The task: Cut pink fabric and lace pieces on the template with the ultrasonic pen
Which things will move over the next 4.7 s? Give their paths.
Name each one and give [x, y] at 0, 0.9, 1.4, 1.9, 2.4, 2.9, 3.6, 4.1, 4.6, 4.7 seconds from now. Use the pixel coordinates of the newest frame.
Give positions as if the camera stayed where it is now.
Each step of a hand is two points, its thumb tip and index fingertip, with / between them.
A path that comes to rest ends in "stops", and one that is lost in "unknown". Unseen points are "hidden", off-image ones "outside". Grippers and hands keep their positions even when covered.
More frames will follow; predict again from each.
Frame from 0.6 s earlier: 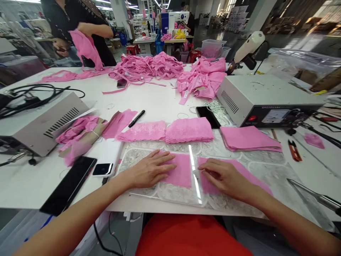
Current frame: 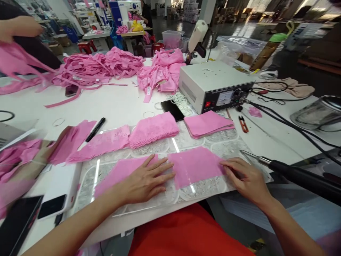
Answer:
black ultrasonic pen with metal tip: [314, 182] [314, 182] [314, 182] [314, 182] [314, 182] [314, 182] [314, 182] outside outside outside
left hand: [163, 189]/[175, 176] [181, 182]/[193, 169] [184, 187]/[189, 172] [180, 186]/[185, 176] [184, 179]/[189, 175] [178, 172]/[191, 167] [194, 169]/[206, 166] [210, 173]/[223, 165] stops
right hand: [225, 167]/[218, 165] [249, 169]/[241, 163] [241, 173]/[235, 166] [239, 175]/[233, 164] [239, 174]/[233, 164] [243, 170]/[236, 162] [260, 179]/[255, 174] [298, 170]/[320, 158] [334, 176]/[332, 170] [329, 174]/[326, 169]

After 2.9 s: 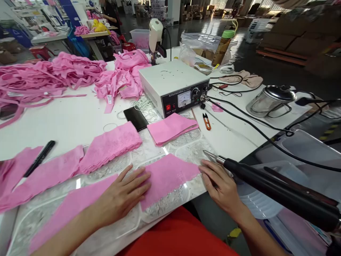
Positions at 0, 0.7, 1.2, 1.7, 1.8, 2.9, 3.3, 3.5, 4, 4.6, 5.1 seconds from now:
black ultrasonic pen with metal tip: [288, 193] [288, 193] [291, 192] [301, 190] [299, 188] [302, 188] [239, 201] [211, 207] [172, 237] [159, 245] [160, 238]
left hand: [140, 194]/[153, 185] [155, 187]/[168, 180] [174, 186]/[186, 174] [174, 185]/[185, 174] [174, 185]/[185, 174] [175, 188]/[185, 173] [138, 199]/[153, 197] [130, 209]/[148, 204] [132, 209]/[149, 206] [132, 210]/[148, 205] [122, 207]/[140, 200]
right hand: [205, 175]/[198, 168] [220, 182]/[215, 178] [247, 170]/[262, 154] [268, 177]/[265, 171] [263, 176]/[261, 172] [264, 179]/[264, 168] unknown

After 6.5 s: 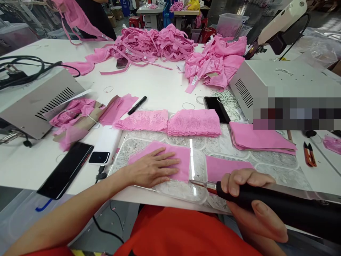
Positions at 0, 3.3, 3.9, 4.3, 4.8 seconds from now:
black ultrasonic pen with metal tip: [290, 206] hidden [211, 183] [175, 176] [155, 174]
left hand: [168, 180]/[178, 172] [132, 166]/[148, 165] [127, 171]/[143, 167] [116, 180]/[137, 172] [118, 181]/[134, 175]

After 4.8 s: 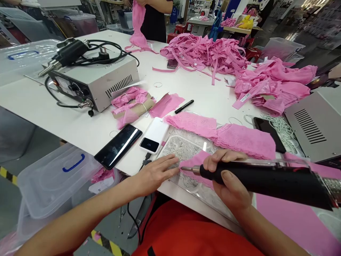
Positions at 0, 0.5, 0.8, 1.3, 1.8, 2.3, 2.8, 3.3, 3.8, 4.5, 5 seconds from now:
black ultrasonic pen with metal tip: [269, 181] [267, 181] [295, 172] [299, 155] outside outside outside outside outside [296, 152] [292, 150]
left hand: [164, 170]/[180, 170] [165, 171]/[179, 170] [164, 171]/[183, 168] [193, 181]/[201, 170] [196, 174]/[205, 166] [195, 171]/[206, 164] [195, 171]/[206, 164] [195, 171]/[206, 165] [196, 174]/[204, 165] [198, 177]/[201, 165] [198, 178]/[202, 165]
right hand: [223, 169]/[225, 162] [217, 171]/[222, 168] [240, 159]/[245, 154] [251, 144]/[258, 143] [313, 153]/[322, 150] [335, 167]/outside [329, 166]/[339, 164] [321, 165]/[330, 163] [318, 165]/[325, 163] [249, 143]/[253, 140] [244, 141]/[250, 141]

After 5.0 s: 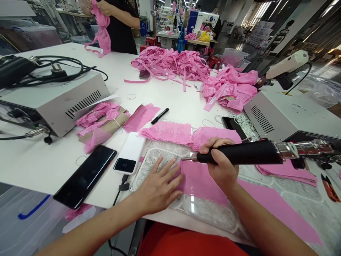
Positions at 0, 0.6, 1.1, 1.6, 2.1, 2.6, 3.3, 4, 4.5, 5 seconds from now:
black ultrasonic pen with metal tip: [248, 153] [248, 158] [244, 158] [240, 164] [236, 167] [233, 169] [226, 174] outside [313, 164] [277, 157]
left hand: [182, 191]/[183, 176] [163, 203]/[172, 188] [163, 205]/[173, 190] [161, 206]/[170, 191] [160, 209]/[168, 193] [160, 212]/[167, 196] [160, 212]/[168, 196] [176, 198]/[186, 191] [183, 182]/[190, 171] [184, 184]/[189, 173]
right hand: [212, 149]/[217, 148] [211, 156]/[215, 152] [210, 156]/[214, 153] [206, 161]/[209, 157] [202, 164]/[205, 159] [199, 168]/[202, 163] [189, 174]/[193, 169] [299, 163]/[297, 158] [262, 153]/[266, 150] [236, 150]/[240, 148]

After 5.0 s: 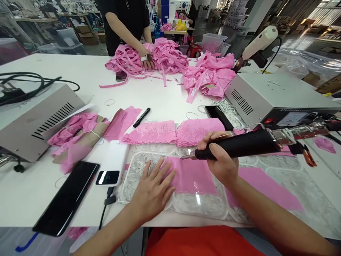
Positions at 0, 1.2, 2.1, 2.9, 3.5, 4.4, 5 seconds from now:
black ultrasonic pen with metal tip: [246, 144] [263, 142] [306, 155] [318, 169] [329, 169] outside outside
left hand: [172, 185]/[176, 172] [172, 184]/[176, 172] [171, 183]/[177, 171] [171, 182]/[177, 171] [170, 183]/[179, 171] [226, 204]/[233, 193] [231, 209]/[236, 201]
right hand: [210, 144]/[214, 140] [223, 141]/[228, 140] [258, 153]/[258, 148] [272, 166]/[269, 160] [278, 165]/[273, 160] [287, 155]/[288, 152] [301, 164]/[299, 158]

